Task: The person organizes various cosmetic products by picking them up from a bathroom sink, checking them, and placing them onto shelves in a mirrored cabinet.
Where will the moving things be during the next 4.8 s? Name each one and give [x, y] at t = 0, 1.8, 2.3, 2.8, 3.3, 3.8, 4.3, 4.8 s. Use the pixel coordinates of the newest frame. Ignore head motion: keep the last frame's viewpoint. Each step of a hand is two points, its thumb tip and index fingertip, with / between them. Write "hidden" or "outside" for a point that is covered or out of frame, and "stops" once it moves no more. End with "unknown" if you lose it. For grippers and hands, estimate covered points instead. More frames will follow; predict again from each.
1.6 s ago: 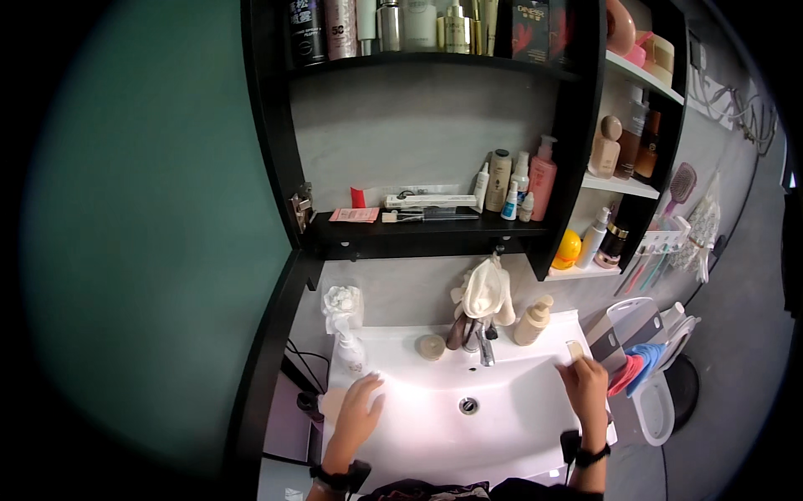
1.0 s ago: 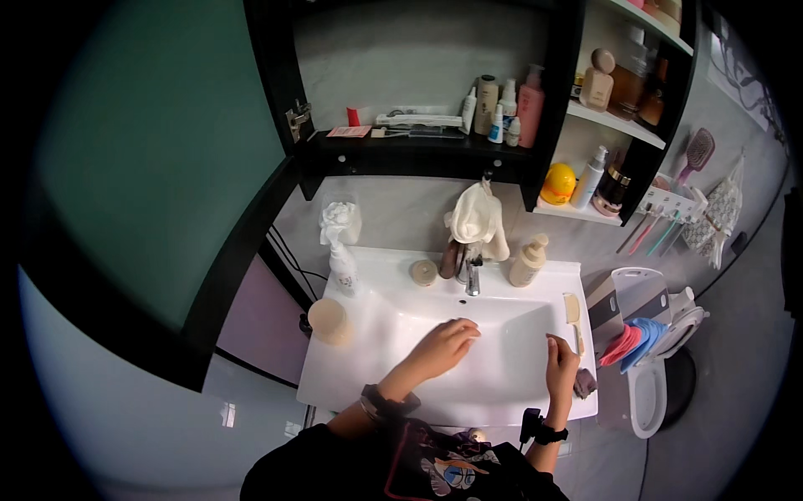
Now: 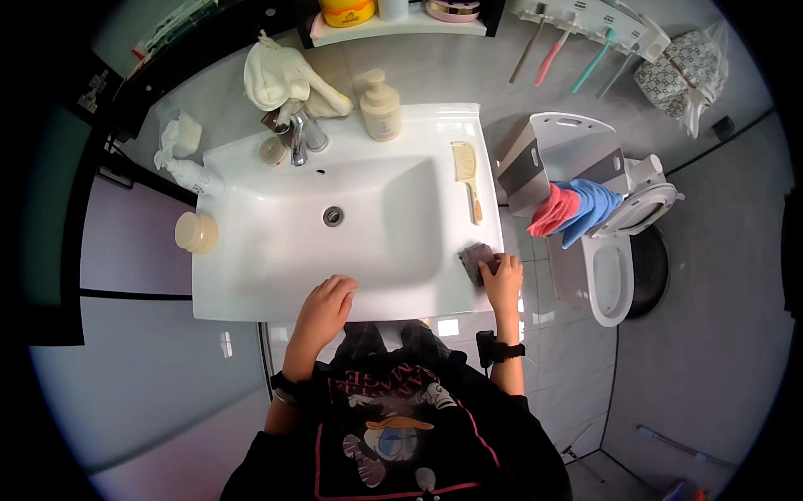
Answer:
gray-brown cleaning cloth: [478, 262] hidden [552, 202] [561, 203] [574, 217] [472, 194] [482, 263] [528, 219]
white spray bottle with clear cap: [393, 8] [393, 8] [393, 8] outside [420, 3] [405, 224] [378, 230] [425, 116]
cream comb: [468, 178] [468, 178] [468, 178] [468, 178] [468, 178] [465, 173] [461, 239] [466, 233]
left hand: [350, 296]/[353, 289] [466, 224]/[459, 209] [395, 19]/outside outside [434, 10]/outside [408, 235]/[378, 185] [383, 239]/[345, 198] [434, 127]/[419, 101]
right hand: [487, 264]/[498, 257] [467, 256]/[485, 218] [545, 228]/[549, 199] [556, 216]/[556, 197] [558, 229]/[560, 219] [468, 212]/[478, 202] [483, 280]/[485, 255] [520, 244]/[523, 232]

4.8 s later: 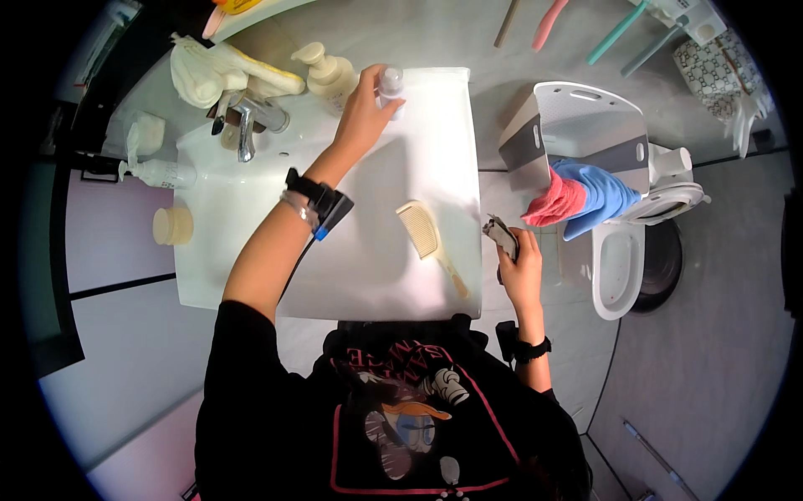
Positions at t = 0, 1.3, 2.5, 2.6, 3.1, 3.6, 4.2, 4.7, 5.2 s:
gray-brown cleaning cloth: [501, 237] [418, 266] [251, 271] stops
round yellow jar: [236, 4] [236, 4] [236, 4] [236, 4] outside [377, 119] [436, 137] [421, 136] [421, 136]
left hand: [400, 101]/[382, 69] [409, 270]/[405, 245] [260, 226]/[243, 196] [257, 166]/[230, 127] outside [402, 145]/[375, 84] [446, 156]/[438, 115] [410, 23]/outside outside
right hand: [503, 246]/[509, 232] [454, 257]/[460, 244] [518, 210]/[515, 211] [509, 191]/[507, 194] [525, 195]/[518, 198] [505, 191]/[500, 192] [444, 171]/[455, 148] [474, 78]/[468, 52] outside

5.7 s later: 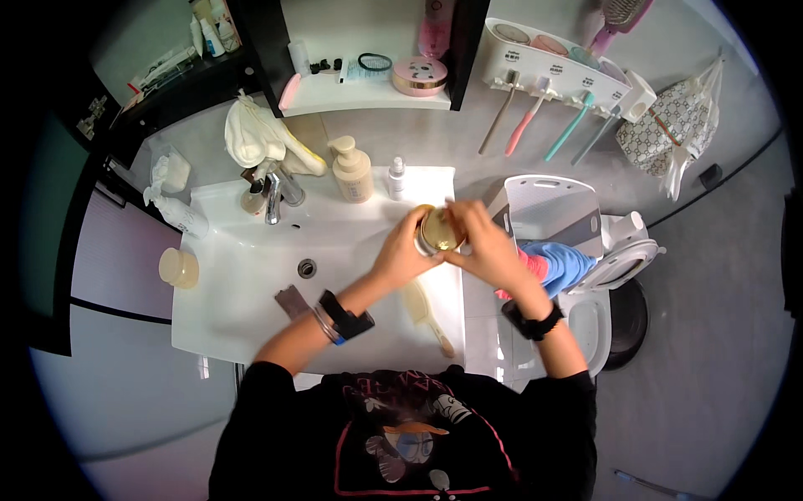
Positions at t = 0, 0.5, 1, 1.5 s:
dark jar with gold lid: [438, 230] [434, 262] stops
left hand: [445, 253]/[430, 207] [436, 277]/[427, 245] [426, 188]/[412, 148] [445, 94]/[409, 48]
right hand: [444, 256]/[451, 205] [434, 278]/[441, 243] stops

